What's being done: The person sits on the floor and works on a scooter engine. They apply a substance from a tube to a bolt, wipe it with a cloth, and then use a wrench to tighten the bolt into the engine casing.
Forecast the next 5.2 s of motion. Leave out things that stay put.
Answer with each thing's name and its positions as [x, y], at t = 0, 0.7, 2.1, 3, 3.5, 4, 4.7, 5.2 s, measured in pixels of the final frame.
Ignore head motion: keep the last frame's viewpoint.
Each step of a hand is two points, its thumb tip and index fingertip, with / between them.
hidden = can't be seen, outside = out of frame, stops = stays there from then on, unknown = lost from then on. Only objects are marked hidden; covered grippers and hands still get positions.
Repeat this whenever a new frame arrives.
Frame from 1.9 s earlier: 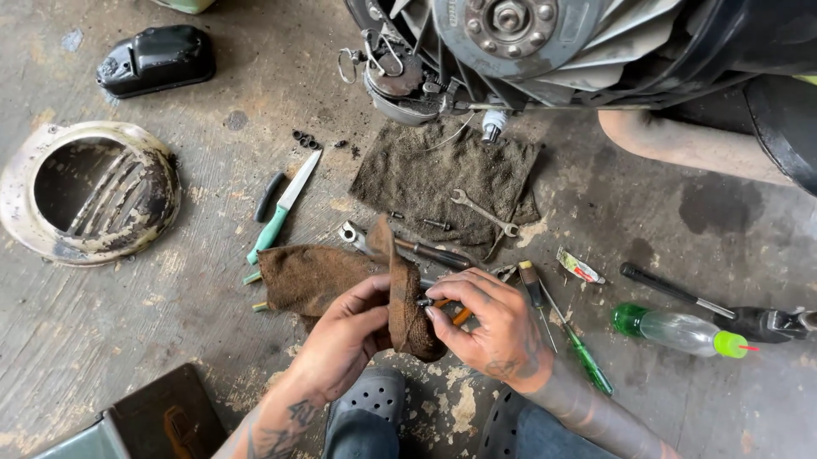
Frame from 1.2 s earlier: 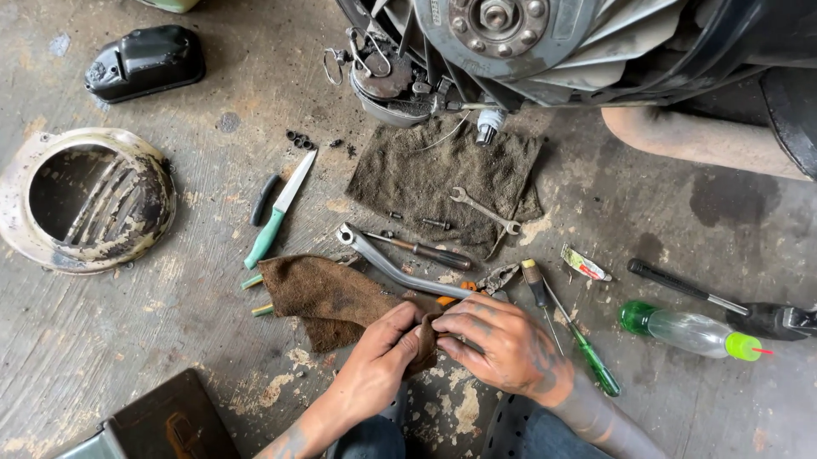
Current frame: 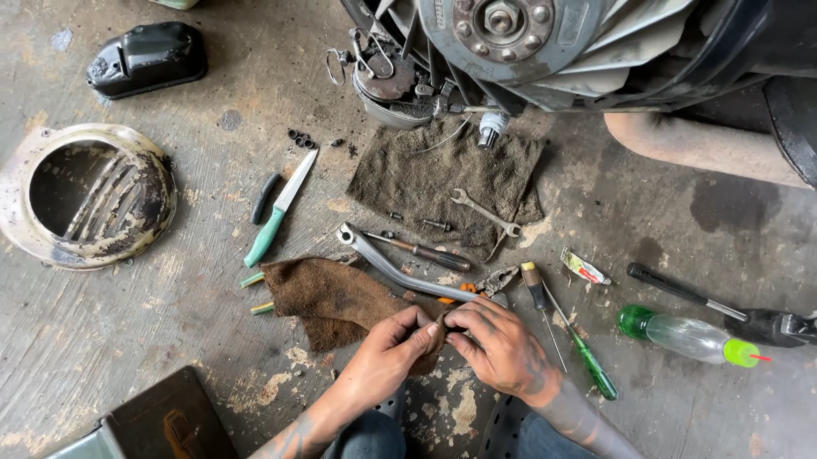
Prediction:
brown cloth rag: [342, 303] [360, 316] [362, 314] [359, 314] [355, 304] [385, 290] [386, 302] [373, 285]
left hand: [435, 331]/[433, 348] [434, 335]/[442, 342] [431, 322]/[443, 322] [441, 326]/[438, 334] [474, 300]/[459, 315] [496, 319]/[474, 319] [485, 287]/[479, 308] [461, 295]/[470, 297]
right hand: [448, 339]/[450, 323] [450, 337]/[451, 329] [451, 328]/[451, 316] [454, 332]/[449, 321] [482, 318]/[478, 306] [506, 306]/[497, 319] [492, 313]/[491, 311] [474, 309]/[477, 296]

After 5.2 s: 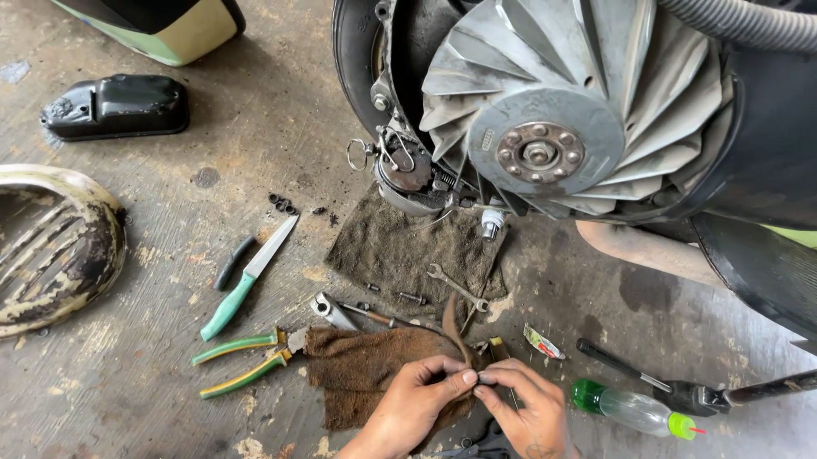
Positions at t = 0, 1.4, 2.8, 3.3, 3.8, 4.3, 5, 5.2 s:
brown cloth rag: [377, 367] [412, 356] [426, 373] [429, 375] [428, 375] [416, 377] [410, 379] [407, 378]
short metal bolt: hidden hidden [551, 398] hidden hidden hidden [514, 424] [512, 425]
left hand: [466, 379]/[472, 380] [492, 383]/[499, 367] [481, 399]/[491, 385] [495, 418]/[501, 402] [494, 421]/[497, 427] [482, 411]/[483, 428] [479, 433]/[487, 428] [477, 429]/[487, 428]
right hand: [478, 393]/[482, 380] [507, 358]/[498, 348] [533, 407]/[533, 394] [517, 423]/[526, 414] [518, 424]/[513, 410] [501, 427]/[503, 413] [505, 432]/[506, 419] [503, 433]/[505, 421]

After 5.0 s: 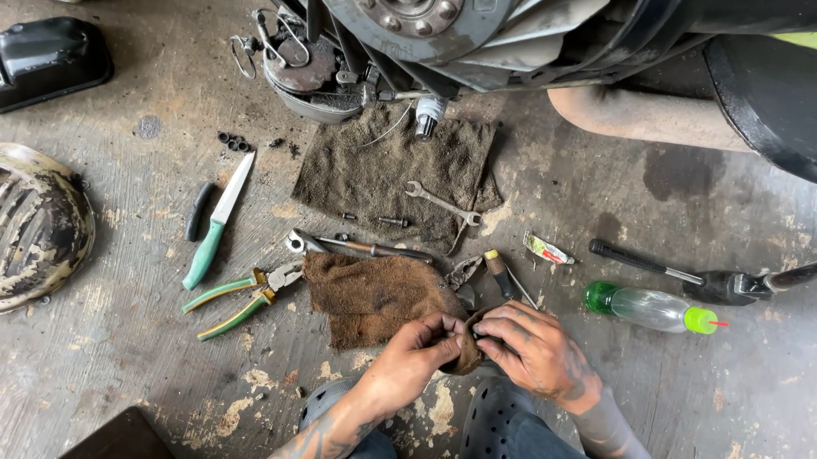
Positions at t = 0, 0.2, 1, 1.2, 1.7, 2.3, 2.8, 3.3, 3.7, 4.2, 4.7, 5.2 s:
brown cloth rag: [380, 300] [379, 299] [381, 302] [384, 298] [388, 294] [396, 289] [382, 301] [368, 312] [355, 313] [328, 315] [335, 317] [315, 320]
short metal bolt: [476, 334] [475, 335] [484, 331] [495, 331] [502, 334] [478, 314] [462, 300] [402, 226] [365, 180] stops
short metal bolt: [347, 217] [347, 217] [347, 217] [347, 217] [347, 217] [347, 217] [347, 217] [347, 217] [356, 223] [361, 290] [379, 317] [398, 343]
left hand: [458, 346]/[467, 340] [457, 342]/[469, 340] [439, 335]/[460, 322] [444, 336]/[459, 326] [461, 340]/[472, 331] [486, 355]/[485, 321] [420, 325]/[432, 331] [334, 326]/[359, 311] [307, 332]/[337, 309] [302, 331]/[335, 299] [400, 369]/[400, 344] [383, 374]/[379, 351]
right hand: [481, 343]/[480, 330] [479, 344]/[479, 332] [489, 344]/[488, 329] [499, 343]/[499, 330] [499, 345]/[507, 333] [495, 324]/[495, 302] [469, 308]/[466, 283] [395, 203]/[385, 196] [357, 221]/[358, 217] [372, 302]/[364, 282] [415, 378]/[401, 364] [410, 355]/[412, 354]

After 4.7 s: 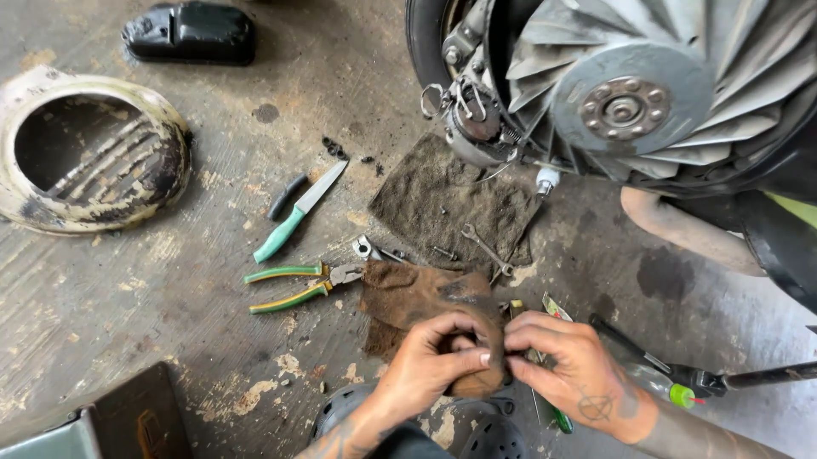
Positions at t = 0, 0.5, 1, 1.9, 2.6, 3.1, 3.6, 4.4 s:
short metal bolt: [481, 313] [491, 338] [491, 332] [491, 320] [489, 322] hidden hidden hidden
left hand: [483, 360]/[484, 341] [472, 359]/[472, 341] [481, 341]/[486, 321] [483, 342]/[485, 311] [477, 339]/[488, 334] [471, 332]/[483, 325] [475, 331]/[494, 325] [477, 336]/[496, 330]
right hand: [511, 365]/[504, 352] [495, 350]/[492, 351] [503, 333]/[493, 305] [498, 336]/[492, 319] [498, 337]/[486, 320] [498, 333]/[497, 319] [493, 342]/[493, 329] [498, 344]/[502, 329]

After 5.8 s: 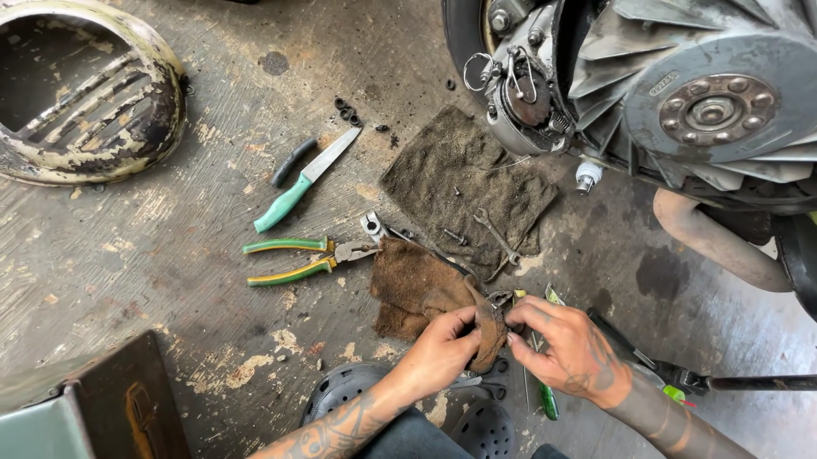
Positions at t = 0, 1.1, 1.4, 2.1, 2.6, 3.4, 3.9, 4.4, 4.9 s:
brown cloth rag: [428, 293] [443, 299] [445, 300] [378, 268] [350, 242] [384, 255] [425, 272] [426, 279] [430, 282]
short metal bolt: hidden [519, 333] [519, 332] [482, 226] [461, 196] stops
long metal bolt: [456, 237] [456, 237] [456, 237] [456, 237] [456, 237] [477, 240] [462, 298] [477, 316] [485, 311]
left hand: [478, 338]/[495, 333] [510, 340]/[523, 347] [506, 350]/[516, 346] [342, 251]/[350, 239] [304, 216]/[321, 217] [364, 254]/[375, 268] [445, 314]/[455, 308] [457, 326]/[451, 334] [469, 324]/[468, 327]
right hand: [515, 341]/[513, 324] [526, 345]/[518, 347] [527, 344]/[529, 358] [491, 228]/[490, 229] [477, 249]/[477, 240] [486, 245]/[485, 234] [473, 305]/[473, 285] [480, 327]/[491, 312] [492, 325]/[499, 341]

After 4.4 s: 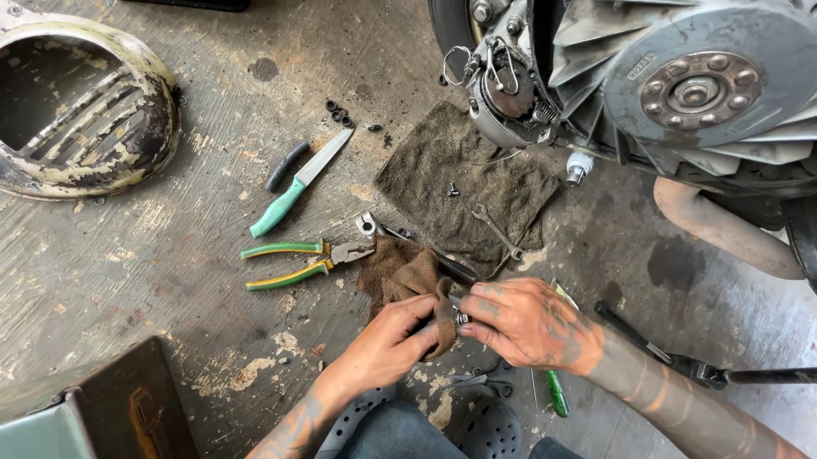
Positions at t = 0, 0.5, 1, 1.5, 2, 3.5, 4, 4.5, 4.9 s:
brown cloth rag: [408, 280] [413, 284] [414, 289] [415, 290] [414, 300] [455, 285] [447, 256] [459, 276] [448, 264]
long metal bolt: [460, 317] [473, 311] [482, 334] hidden hidden [499, 263] [501, 275] [503, 287] hidden
left hand: [439, 328]/[434, 335] [453, 326]/[453, 328] [465, 340]/[463, 349] [467, 337]/[468, 329] [464, 343]/[454, 359] [477, 264]/[477, 287] [493, 279]/[477, 286] [485, 278]/[470, 308] [490, 289]/[473, 300]
right hand: [461, 328]/[473, 313] [480, 325]/[487, 341] [484, 343]/[493, 341] [490, 317]/[490, 342] [491, 351]/[493, 339] [508, 260]/[497, 256] [511, 254]/[521, 289] [512, 290]/[508, 294] [513, 279]/[503, 307]

